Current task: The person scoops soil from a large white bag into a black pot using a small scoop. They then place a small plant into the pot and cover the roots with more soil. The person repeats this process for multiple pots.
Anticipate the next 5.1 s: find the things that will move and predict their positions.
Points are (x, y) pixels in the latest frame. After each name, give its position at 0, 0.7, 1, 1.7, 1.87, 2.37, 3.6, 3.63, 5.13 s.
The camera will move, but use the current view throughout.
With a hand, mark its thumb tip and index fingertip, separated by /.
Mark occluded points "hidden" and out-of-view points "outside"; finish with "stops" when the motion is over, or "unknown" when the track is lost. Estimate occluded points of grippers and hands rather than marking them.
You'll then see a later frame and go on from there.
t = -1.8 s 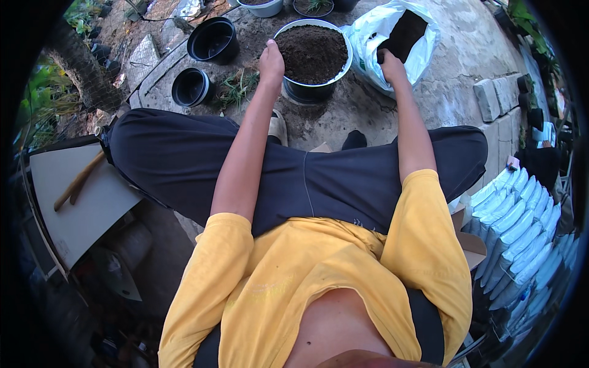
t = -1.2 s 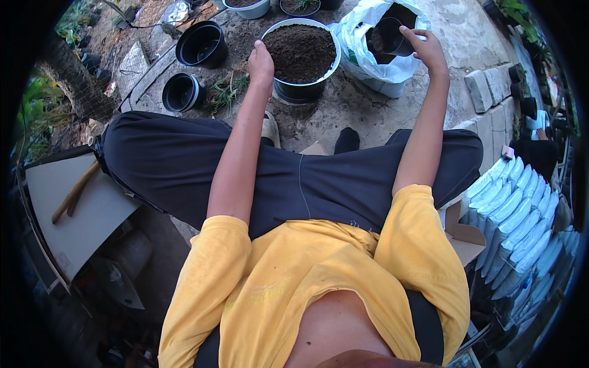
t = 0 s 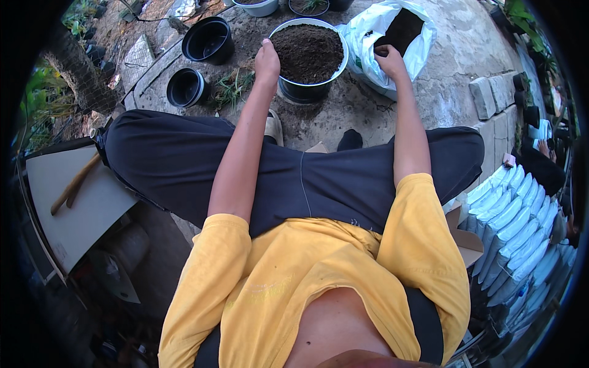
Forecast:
small black scoop pot: (381, 51) (375, 20) (342, 9) (374, 54) (381, 50) (393, 36) (376, 53) (379, 51) (373, 54)
right hand: (369, 53)/(378, 48) (391, 15)/(402, 11) (338, 23)/outside (370, 60)/(374, 54) (370, 53)/(382, 48) (401, 31)/(420, 32) (368, 57)/(378, 50) (369, 54)/(380, 49) (372, 60)/(376, 53)

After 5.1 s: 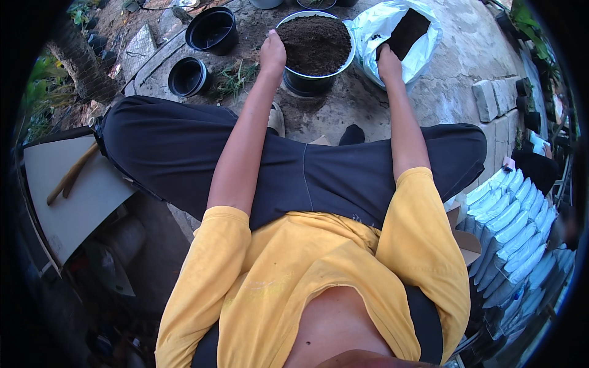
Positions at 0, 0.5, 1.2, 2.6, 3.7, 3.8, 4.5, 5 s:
small black scoop pot: (380, 52) (394, 43) (358, 2) hidden hidden hidden hidden hidden
left hand: (270, 31)/(281, 38) (271, 28)/(281, 36) (258, 26)/(272, 31) (309, 60)/(309, 34) (307, 80)/(311, 43) (305, 79)/(309, 45) (306, 79)/(308, 45) (303, 78)/(305, 40)
right hand: (379, 57)/(383, 51) (399, 37)/(413, 44) (354, 14)/outside (318, 62)/(317, 36) (314, 82)/(318, 46) (316, 80)/(318, 46) (315, 55)/(314, 38) (308, 84)/(315, 51)

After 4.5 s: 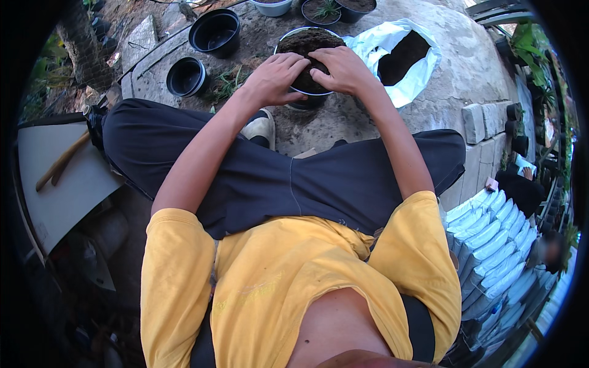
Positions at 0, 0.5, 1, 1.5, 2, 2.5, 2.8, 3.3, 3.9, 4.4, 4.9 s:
small green plant with roots: hidden hidden hidden hidden hidden hidden hidden hidden (247, 74) (246, 77) (235, 47)
left hand: (303, 93)/(309, 60) (300, 92)/(306, 55) (297, 92)/(306, 54) (298, 91)/(307, 53) (304, 93)/(303, 50) (237, 32)/(235, 29) (233, 74)/(229, 72) (226, 103)/(220, 99) (248, 86)/(243, 73) (247, 82)/(246, 82) (231, 34)/(235, 40)
right hand: (314, 71)/(315, 53) (304, 99)/(314, 66) (302, 96)/(312, 59) (306, 99)/(319, 70) (311, 93)/(324, 62) (316, 84)/(322, 60) (323, 75)/(326, 61) (327, 71)/(329, 59) (328, 73)/(328, 62) (335, 77)/(335, 67) (325, 74)/(324, 63)

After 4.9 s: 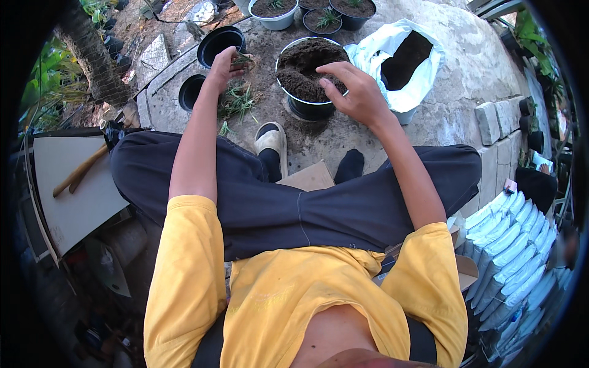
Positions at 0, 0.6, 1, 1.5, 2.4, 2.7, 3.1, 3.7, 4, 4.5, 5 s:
small green plant with roots: (241, 63) (255, 29) (228, 18) (278, 40) (313, 65) (317, 67) (335, 51) (321, 53) (316, 55) (318, 59) (317, 66)
left hand: (236, 51)/(241, 56) (236, 1)/(250, 17) outside/(230, 11) (274, 16)/(279, 30) (312, 64)/(314, 56) (313, 64)/(315, 59) (320, 29)/(318, 25) (323, 55)/(322, 42) (318, 55)/(317, 45) (321, 56)/(319, 49) (318, 60)/(318, 56)
right hand: (324, 83)/(323, 72) (252, 63)/(263, 52) (231, 79)/(241, 64) (288, 59)/(305, 35) (317, 73)/(321, 63) (319, 74)/(323, 65) (335, 52)/(340, 52) (331, 50)/(335, 44) (323, 63)/(327, 54) (321, 64)/(324, 56) (322, 71)/(325, 65)

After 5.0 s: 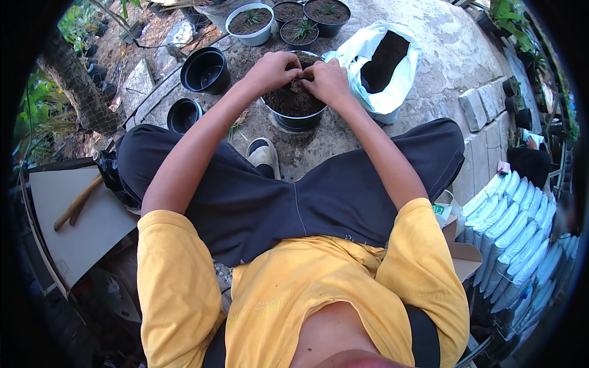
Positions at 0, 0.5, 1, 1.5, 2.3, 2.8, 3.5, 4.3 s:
left hand: (298, 73)/(298, 69) (296, 74)/(295, 71) (302, 72)/(299, 69) (303, 72)/(299, 68) (280, 63)/(278, 49) (287, 90)/(284, 66) (271, 67)/(259, 53) (251, 61)/(263, 69)
right hand: (304, 83)/(306, 77) (319, 89)/(318, 78) (305, 110)/(310, 95) (301, 112)/(308, 94) (311, 90)/(322, 60) (298, 97)/(310, 57) (318, 68)/(330, 51) (330, 64)/(324, 60)

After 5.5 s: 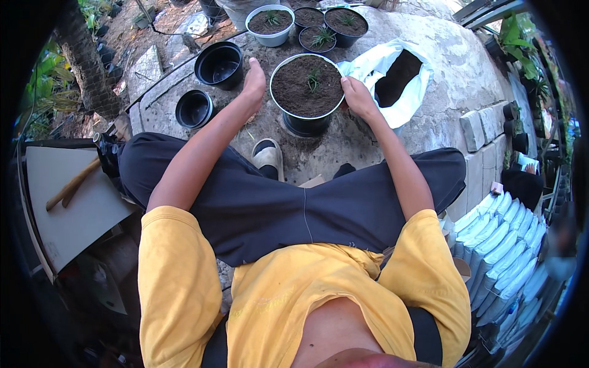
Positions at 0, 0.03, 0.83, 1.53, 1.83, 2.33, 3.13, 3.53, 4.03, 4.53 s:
white pot of soil: (307, 86) (306, 84) (282, 56) (278, 48) stops
small green plant with roots: (314, 79) (312, 77) (289, 54) (284, 47) (286, 52) (285, 51) (281, 48) (281, 48) (281, 48) hidden
empty black plastic pot: (194, 109) (194, 109) (194, 109) (194, 109) (194, 109) (194, 109) (194, 109) (193, 108) (186, 105) (273, 61)
left hand: (250, 59)/(258, 70) (247, 59)/(255, 69) (236, 71)/(242, 82) (239, 70)/(245, 82) (239, 70)/(247, 82) (241, 69)/(251, 81) (221, 104)/(216, 98) (206, 107)/(203, 104) (207, 98)/(201, 93) (284, 82)/(285, 72)
right hand: (343, 79)/(339, 87) (341, 77)/(338, 86) (306, 63)/(302, 69) (300, 59)/(297, 62) (302, 65)/(300, 69) (297, 65)/(297, 68) (255, 90)/(255, 86) (292, 79)/(291, 76) (299, 85)/(299, 81) (303, 65)/(306, 68)

